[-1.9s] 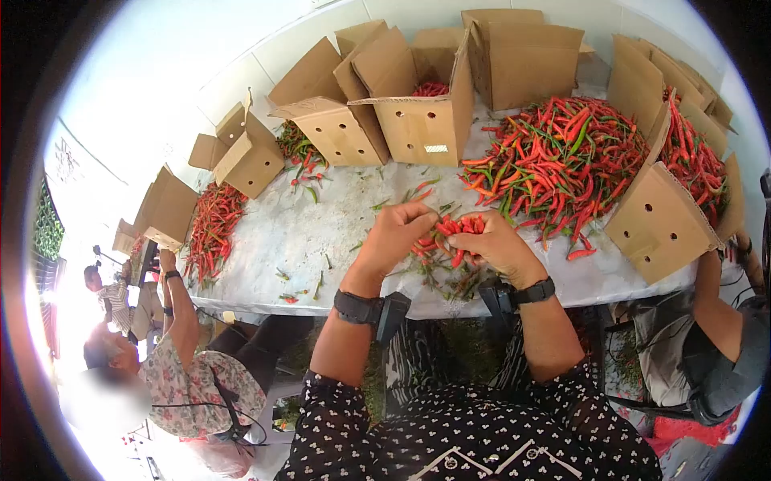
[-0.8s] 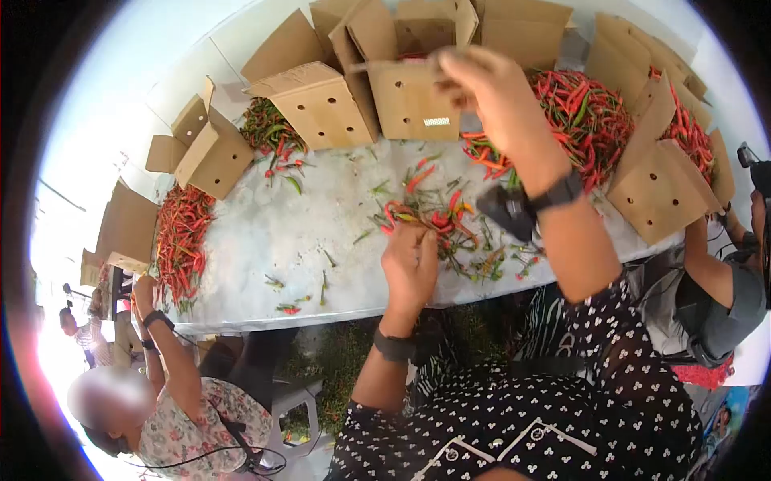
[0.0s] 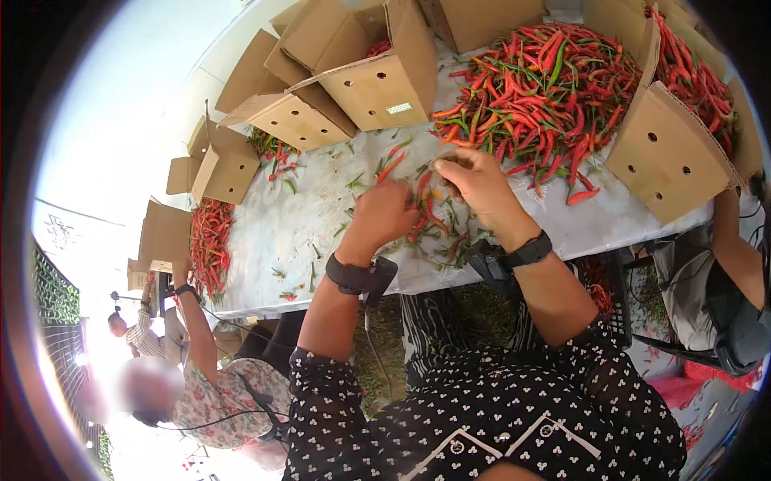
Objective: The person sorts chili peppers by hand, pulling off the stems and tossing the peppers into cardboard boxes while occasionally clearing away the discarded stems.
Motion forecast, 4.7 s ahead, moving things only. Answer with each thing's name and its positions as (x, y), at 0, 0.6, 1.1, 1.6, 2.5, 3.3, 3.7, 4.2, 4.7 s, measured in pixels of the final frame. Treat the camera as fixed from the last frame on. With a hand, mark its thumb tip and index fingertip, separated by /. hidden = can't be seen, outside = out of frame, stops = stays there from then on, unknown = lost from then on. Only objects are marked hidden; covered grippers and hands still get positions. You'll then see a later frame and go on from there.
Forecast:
handful of red chilies: hidden (421, 175) (418, 179) (457, 154) hidden hidden hidden hidden hidden
long dark red chili: (431, 216) (431, 216) (431, 216) (431, 216) (431, 216) (431, 216) (431, 216) (417, 189) (446, 197)
left hand: (409, 210)/(402, 203) (404, 188)/(408, 180) (400, 181)/(404, 184) (419, 228)/(414, 235) (406, 183)/(407, 182) (408, 187)/(406, 194) (424, 189)/(418, 181) (414, 167)/(417, 172) (404, 169)/(398, 168)
right hand: (438, 162)/(434, 167) (420, 184)/(416, 181) (419, 186)/(421, 180) (466, 146)/(455, 143) (426, 186)/(425, 182) (433, 171)/(435, 181) (440, 155)/(435, 157) (432, 176)/(432, 172) (441, 161)/(441, 173)

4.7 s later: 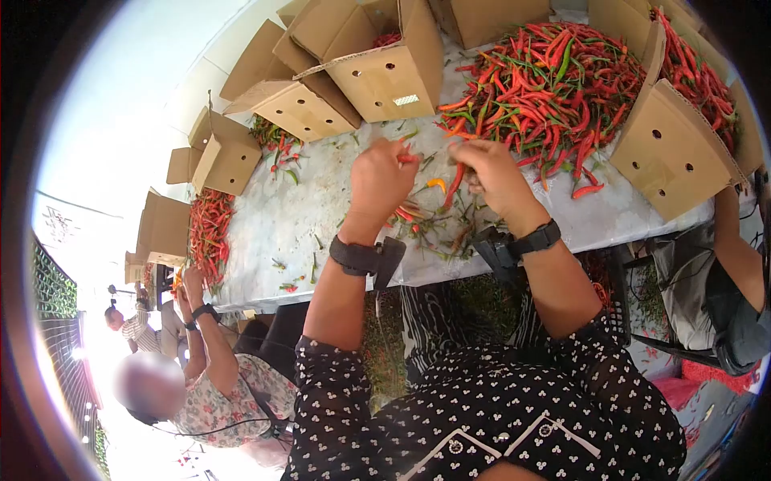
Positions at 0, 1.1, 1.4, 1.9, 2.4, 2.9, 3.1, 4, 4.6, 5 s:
handful of red chilies: hidden hidden hidden (447, 74) (458, 162) (445, 155) (442, 159) (450, 175) (434, 171) (436, 169)
small orange chili: (437, 184) (424, 182) (436, 42) hidden hidden hidden hidden hidden hidden hidden
long dark red chili: (454, 186) (447, 199) stops
left hand: (412, 159)/(405, 157) (413, 227)/(410, 227) (402, 236)/(403, 229) (398, 233)/(406, 230) (375, 166)/(370, 166) (404, 174)/(400, 171) (408, 185)/(401, 167) (358, 222)/(362, 210) (401, 207)/(395, 200) (397, 205)/(393, 210)
right hand: (450, 150)/(450, 163) (418, 189)/(417, 195) (425, 52)/(439, 65) (439, 41)/(425, 64) (449, 136)/(437, 143) (427, 157)/(426, 155) (423, 165)/(422, 166) (439, 145)/(434, 162) (412, 181)/(415, 182) (416, 176)/(420, 174)

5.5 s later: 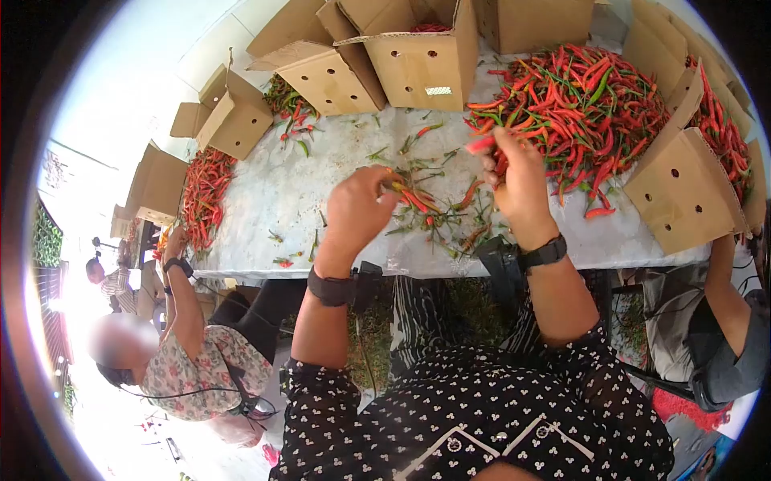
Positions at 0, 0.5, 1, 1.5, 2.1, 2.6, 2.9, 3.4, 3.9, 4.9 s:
handful of red chilies: (495, 152) (486, 175) (457, 177) (474, 170) (491, 166) (490, 169) (475, 30) hidden hidden hidden
small bunch of thin red chilies: hidden (385, 175) (385, 175) (385, 175) (375, 177) (366, 180) (357, 186) (335, 191) (359, 185) (336, 213)
left hand: (384, 192)/(380, 189) (417, 213)/(425, 205) (426, 171)/(429, 170) (369, 171)/(356, 175) (367, 190)/(362, 184) (367, 189)/(367, 190) (360, 194)/(363, 180) (341, 193)/(343, 183) (356, 199)/(356, 186) (325, 195)/(335, 195)
right hand: (495, 132)/(489, 136) (464, 153)/(470, 159) (433, 193)/(441, 194) (457, 160)/(471, 176) (490, 134)/(478, 142) (473, 139)/(475, 146) outside/(455, 9) (344, 70)/(354, 69) (373, 192)/(380, 192) (395, 213)/(397, 200)

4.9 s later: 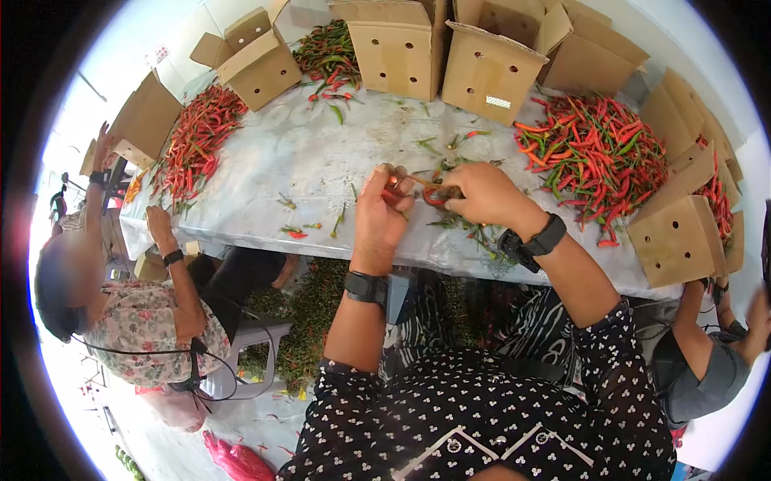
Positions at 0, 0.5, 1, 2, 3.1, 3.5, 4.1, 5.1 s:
long yellow-green chili: (451, 186) (451, 186) (451, 186) (451, 186) (435, 180) (442, 174) (548, 186) (518, 180)
small bunch of thin red chilies: (393, 189) (405, 182) (410, 186) (392, 184) (398, 186) (385, 172) (434, 163) (497, 188)
left hand: (380, 167)/(391, 170) (419, 177)/(420, 166) (413, 176)/(418, 167) (392, 172)/(393, 168) (429, 182)/(433, 183) (407, 172)/(414, 175) (446, 183)/(445, 178) (500, 202)/(489, 200)
right hand: (448, 205)/(449, 192) (453, 169)/(452, 173) (431, 182)/(431, 180) (467, 176)/(468, 172) (445, 195)/(445, 192) (469, 185)/(473, 181) (528, 173)/(526, 184) (516, 187)/(511, 189)

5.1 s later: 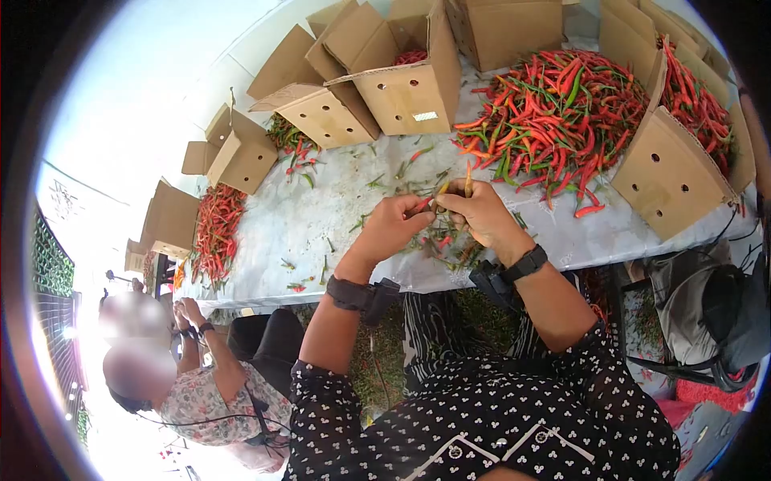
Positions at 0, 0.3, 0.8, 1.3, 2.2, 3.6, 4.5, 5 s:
long yellow-green chili: (445, 189) (447, 181) hidden hidden hidden (522, 165) (581, 168) (555, 170)
small bunch of thin red chilies: (420, 206) (404, 204) (379, 201) (342, 174) (258, 58) hidden hidden hidden
pile of green chili stems: (453, 247) (453, 247) (453, 247) (453, 247) (453, 247) (463, 243) (473, 265) (473, 265)
left hand: (430, 217)/(426, 217) (414, 206)/(406, 208) (377, 207)/(374, 214) (343, 181)/(352, 178) (263, 39)/(267, 53) (450, 193)/(449, 180) (510, 186)/(513, 143) (526, 170)/(533, 125)
right hand: (439, 198)/(438, 200) (446, 188)/(446, 190) (436, 201)/(436, 206) (463, 169)/(452, 180) (466, 171)/(457, 183) (534, 146)/(526, 153) (595, 155)/(589, 148) (578, 140)/(571, 133)

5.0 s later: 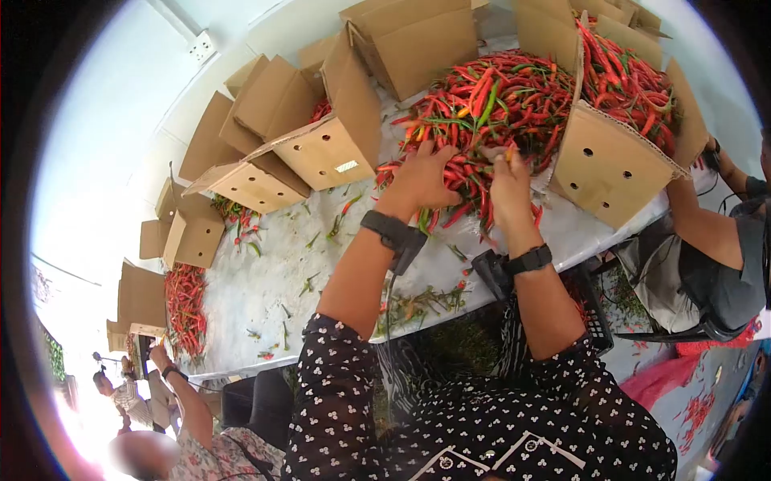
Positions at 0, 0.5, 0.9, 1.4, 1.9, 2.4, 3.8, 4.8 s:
long yellow-green chili: (482, 194) (451, 207) (424, 218) (424, 252) (400, 309) hidden (385, 283) (443, 189)
clump of red and green chilies: (448, 183) (352, 240) (332, 246) (327, 256) stops
pile of green chili stems: (422, 305) (422, 305) (422, 305) (423, 307) (368, 302) (422, 308) hidden (434, 305)
left hand: (454, 199)/(454, 150) (324, 253)/(323, 224) (293, 275)/(287, 245) (402, 289)/(394, 274) (394, 321)/(390, 323) (408, 310)/(400, 297) (377, 293)/(368, 284) (396, 292)/(396, 283)
right hand: (502, 154)/(494, 148) (393, 209)/(386, 205) (426, 192)/(411, 191) (430, 225)/(413, 227) (404, 292)/(401, 292) (481, 234)/(481, 224) (384, 273)/(385, 270) (436, 200)/(443, 199)

